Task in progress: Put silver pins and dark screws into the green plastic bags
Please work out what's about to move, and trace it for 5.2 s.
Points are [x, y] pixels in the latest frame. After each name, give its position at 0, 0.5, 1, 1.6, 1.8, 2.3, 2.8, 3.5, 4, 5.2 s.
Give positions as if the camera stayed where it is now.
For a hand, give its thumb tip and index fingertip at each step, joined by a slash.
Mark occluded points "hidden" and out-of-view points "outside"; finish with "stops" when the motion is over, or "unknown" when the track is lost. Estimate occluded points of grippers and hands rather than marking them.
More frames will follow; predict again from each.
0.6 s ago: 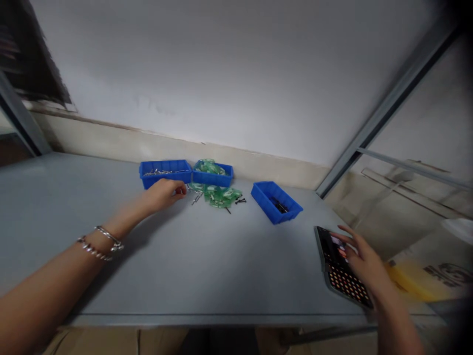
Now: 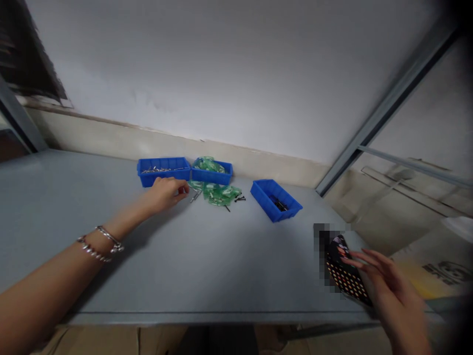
silver pin: hidden hidden hidden [214, 224] [224, 234] [219, 220] [226, 216] [227, 216] [227, 214] [228, 218]
left hand: [185, 193]/[186, 194] [186, 194]/[187, 195] [186, 196]/[189, 196] [223, 223]/[221, 226] [233, 236]/[229, 240] [226, 219]/[219, 224] [222, 211]/[219, 226] [222, 212]/[219, 223] [221, 211]/[217, 224] [225, 216]/[218, 228]

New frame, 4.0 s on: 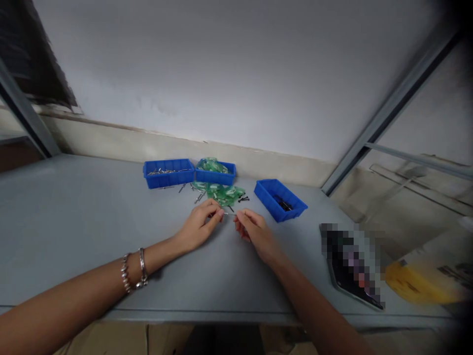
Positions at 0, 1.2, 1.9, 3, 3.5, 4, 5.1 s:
silver pin: [230, 214] [231, 218] [229, 217] [309, 221] [336, 235] [357, 245] hidden
left hand: [224, 211]/[220, 224] [228, 216]/[222, 228] [226, 213]/[223, 219] [189, 172]/[188, 175] [174, 178]/[172, 173] [182, 187]/[182, 185] [203, 195]/[200, 195]
right hand: [236, 211]/[236, 224] [238, 212]/[241, 224] [235, 217]/[238, 229] [305, 212]/[297, 209] [338, 230]/[331, 230] [340, 232]/[331, 232] [365, 267]/[351, 264]

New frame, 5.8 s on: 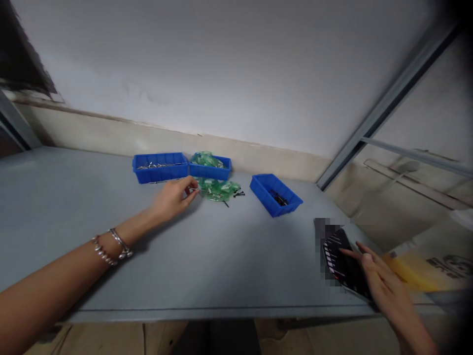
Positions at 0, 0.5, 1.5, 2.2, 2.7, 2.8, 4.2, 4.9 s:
right hand: [360, 257]/[341, 252] [360, 259]/[341, 253] [368, 288]/[348, 279] [365, 291]/[344, 279] [362, 292]/[342, 278] [378, 296]/[356, 283] unknown

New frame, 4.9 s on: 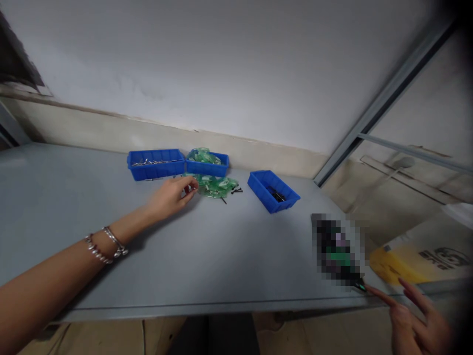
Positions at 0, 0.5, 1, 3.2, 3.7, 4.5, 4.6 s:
black smartphone: [338, 252] [338, 252] [331, 239] stops
silver pin: [188, 187] [189, 188] [190, 189] [190, 190] [191, 190] [195, 193] [207, 201]
left hand: [195, 191]/[196, 192] [195, 191]/[196, 192] [195, 190]/[196, 191] [194, 193]/[197, 193] [195, 193]/[197, 193] [201, 197]/[203, 196] [210, 203]/[211, 203]
right hand: [386, 308]/[372, 297] [356, 296]/[366, 277] [343, 268]/[350, 249] unknown

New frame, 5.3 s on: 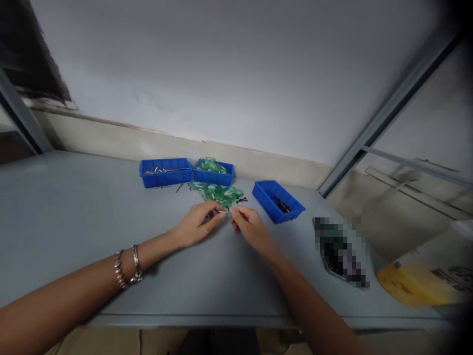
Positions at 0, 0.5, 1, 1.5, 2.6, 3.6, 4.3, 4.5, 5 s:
left hand: [226, 214]/[224, 217] [222, 211]/[218, 222] [222, 209]/[216, 223] [222, 209]/[216, 223] [221, 209]/[217, 223] [222, 213]/[217, 225] [220, 210]/[217, 218] stops

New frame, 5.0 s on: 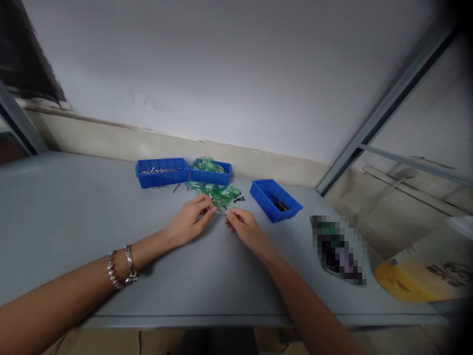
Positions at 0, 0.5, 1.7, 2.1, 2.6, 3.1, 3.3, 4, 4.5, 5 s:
left hand: [216, 208]/[212, 217] [217, 207]/[215, 217] [219, 212]/[213, 224] [216, 209]/[214, 217] [219, 213]/[217, 218] [219, 212]/[215, 222] [221, 216]/[217, 223] [219, 209]/[212, 224] [218, 209]/[217, 214] [216, 207]/[212, 221]

